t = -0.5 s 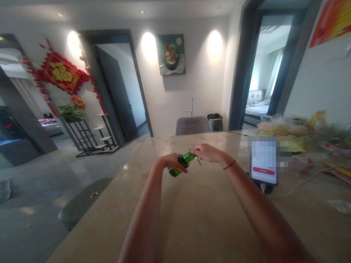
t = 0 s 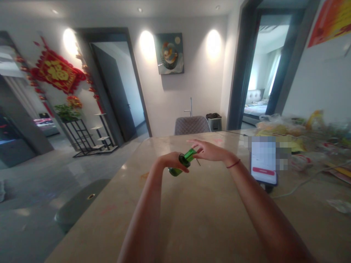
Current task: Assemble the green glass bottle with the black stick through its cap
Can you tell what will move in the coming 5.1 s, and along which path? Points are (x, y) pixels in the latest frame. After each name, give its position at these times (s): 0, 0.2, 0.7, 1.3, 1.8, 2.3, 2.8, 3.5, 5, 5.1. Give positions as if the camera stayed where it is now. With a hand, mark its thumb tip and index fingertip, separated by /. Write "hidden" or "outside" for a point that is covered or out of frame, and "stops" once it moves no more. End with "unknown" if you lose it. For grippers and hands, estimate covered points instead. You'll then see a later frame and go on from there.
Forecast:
right hand: (191, 157)/(186, 143) (189, 153)/(189, 149) (189, 156)/(185, 145) (190, 154)/(189, 149) (188, 156)/(190, 151) (188, 161)/(187, 154) (187, 158)/(186, 151) (187, 158)/(187, 151) (188, 151)/(189, 152) (189, 151)/(189, 153)

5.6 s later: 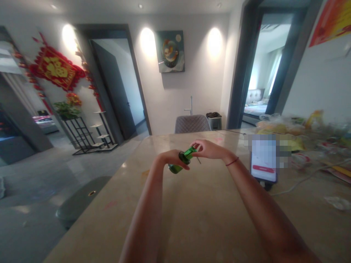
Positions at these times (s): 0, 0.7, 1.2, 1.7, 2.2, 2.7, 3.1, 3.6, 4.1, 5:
green glass bottle: (179, 162) (178, 162) (179, 163) (180, 163) (179, 162) (179, 162) (179, 162) (179, 162) (179, 161) (183, 142)
green bottle cap: (190, 153) (188, 153) (189, 153) (191, 153) (191, 153) (193, 147) (201, 156) (213, 157) (217, 157) hidden
left hand: (188, 170)/(185, 164) (188, 170)/(184, 163) (188, 170)/(184, 163) (189, 170)/(185, 163) (189, 170)/(185, 164) (188, 169)/(185, 163) (189, 169)/(186, 163) (188, 169)/(185, 163) (188, 169)/(185, 163) (192, 144)/(186, 140)
right hand: (191, 156)/(190, 149) (191, 151)/(189, 140) (190, 149)/(190, 144) (191, 152)/(191, 146) (191, 153)/(191, 152) (197, 151)/(194, 145) (203, 162)/(201, 156) (214, 163)/(212, 158) (218, 163)/(215, 158) (186, 160)/(181, 150)

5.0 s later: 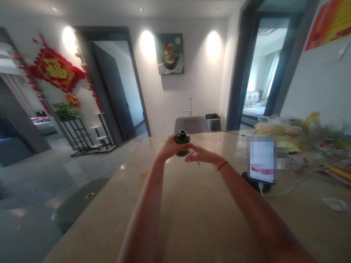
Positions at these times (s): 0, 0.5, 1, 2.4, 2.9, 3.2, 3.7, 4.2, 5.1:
green glass bottle: (182, 144) (182, 142) (185, 150) (186, 165) (184, 166) (182, 159) (177, 145) (179, 147) (188, 157)
short white stick: (193, 155) (193, 155) (193, 155) (193, 155) (193, 155) (193, 155) (193, 155) (190, 157) (181, 140)
left hand: (191, 146)/(185, 141) (185, 139)/(187, 132) (187, 149)/(187, 144) (185, 167)/(187, 159) (187, 178)/(187, 163) unknown
right hand: (185, 162)/(180, 151) (184, 152)/(180, 145) (184, 159)/(184, 151) (185, 176)/(183, 163) (197, 158)/(194, 159) (196, 159)/(196, 160) (196, 157)/(195, 158) (198, 159)/(197, 160) (188, 131)/(187, 130)

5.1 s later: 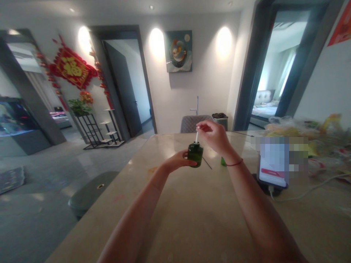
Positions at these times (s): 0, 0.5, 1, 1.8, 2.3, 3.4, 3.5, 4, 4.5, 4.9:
green glass bottle: (195, 155) (192, 151) (192, 150) (191, 150) (191, 150) (189, 149) stops
thin black stick: (207, 162) (207, 162) (207, 162) (207, 162) (207, 162) (206, 169) (206, 169) (198, 167) (199, 164) (201, 150)
short white stick: (197, 136) (192, 139) (191, 138) (190, 138) (190, 137) hidden hidden hidden hidden hidden
left hand: (197, 165)/(198, 155) (194, 160)/(195, 150) (194, 160)/(194, 150) (193, 161)/(195, 150) (193, 161)/(195, 149) (192, 159)/(193, 150) stops
right hand: (197, 129)/(196, 128) (192, 137)/(190, 137) (192, 137)/(190, 138) (191, 136)/(190, 137) (200, 136)/(198, 139) (207, 169)/(204, 165) (207, 169)/(204, 165) (204, 168)/(202, 166) (204, 169)/(202, 167) (206, 153)/(201, 151)

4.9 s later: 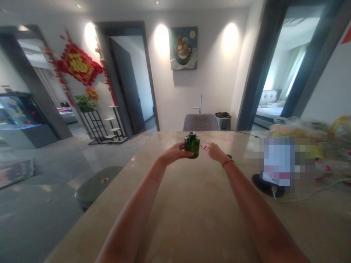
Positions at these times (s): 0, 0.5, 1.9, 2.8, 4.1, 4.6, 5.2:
green glass bottle: (192, 146) (192, 147) (193, 150) (193, 149) (190, 145) (189, 152) (190, 159)
thin black stick: (204, 148) (205, 149) (217, 117) (201, 122) (195, 123) (194, 132) (195, 140)
left hand: (194, 156)/(195, 146) (193, 157)/(195, 147) (194, 160)/(197, 150) (194, 159)/(196, 149) (192, 153)/(192, 146) (189, 160)/(189, 155) (189, 167)/(188, 162)
right hand: (209, 151)/(204, 149) (207, 149)/(202, 151) (210, 118)/(210, 121) (195, 130)/(195, 134) (189, 146)/(191, 136) (187, 154)/(191, 145) (189, 161)/(191, 152)

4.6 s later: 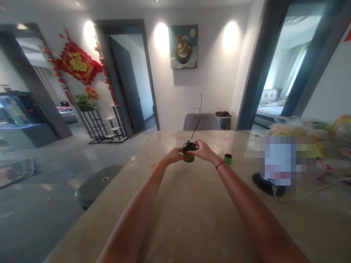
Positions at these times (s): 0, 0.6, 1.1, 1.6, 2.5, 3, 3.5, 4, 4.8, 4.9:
green glass bottle: (189, 151) (190, 158) (190, 159) (190, 159) (192, 131) (193, 130) (195, 129) (194, 128) stops
thin black stick: (195, 131) (195, 139) (194, 139) (194, 138) (192, 107) (191, 103) (209, 100) (204, 95) (198, 92) (195, 90)
left hand: (189, 160)/(189, 155) (189, 166)/(188, 162) (186, 165)/(189, 160) (186, 174)/(187, 161) (186, 130)/(190, 130) (185, 126)/(192, 130) (189, 129)/(193, 128) stops
right hand: (187, 153)/(191, 144) (189, 161)/(191, 151) (191, 165)/(189, 155) (191, 169)/(189, 158) (188, 140)/(191, 133) (195, 138)/(191, 132) (193, 140)/(198, 126) (197, 138)/(198, 125) (193, 137)/(199, 122) (195, 136)/(199, 122)

